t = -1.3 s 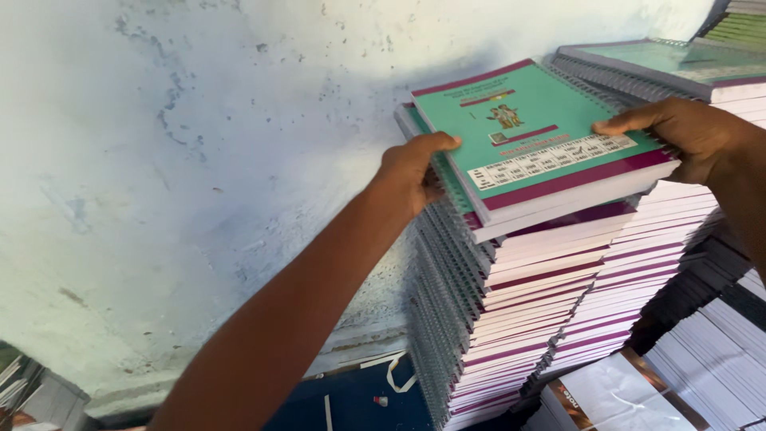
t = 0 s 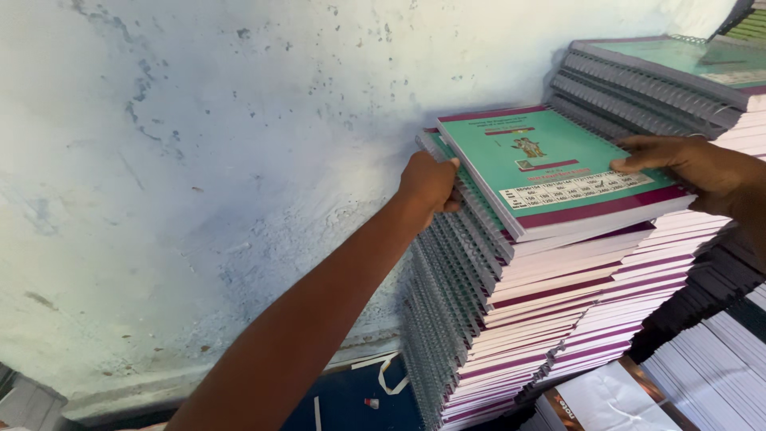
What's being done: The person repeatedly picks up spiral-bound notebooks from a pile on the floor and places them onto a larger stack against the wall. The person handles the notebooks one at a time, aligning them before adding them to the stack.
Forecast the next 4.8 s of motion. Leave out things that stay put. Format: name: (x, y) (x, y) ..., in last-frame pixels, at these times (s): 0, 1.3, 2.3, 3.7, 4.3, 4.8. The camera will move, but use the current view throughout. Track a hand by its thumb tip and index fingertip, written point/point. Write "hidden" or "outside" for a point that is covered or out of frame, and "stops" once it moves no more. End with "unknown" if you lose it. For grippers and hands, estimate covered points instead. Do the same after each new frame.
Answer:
bunch of green spiral-bound notebooks: (551, 171) (542, 171) (531, 160) (537, 171) stops
left hand: (457, 161)/(452, 176) (459, 153)/(448, 171) (472, 169)/(441, 152) (488, 185)/(450, 164) (466, 181)/(442, 166) (395, 233)/(370, 208)
right hand: (611, 163)/(618, 153) (607, 161)/(607, 144) (545, 180)/(544, 163) (590, 166)/(620, 155) (596, 162)/(630, 134) (462, 282)/(461, 250)

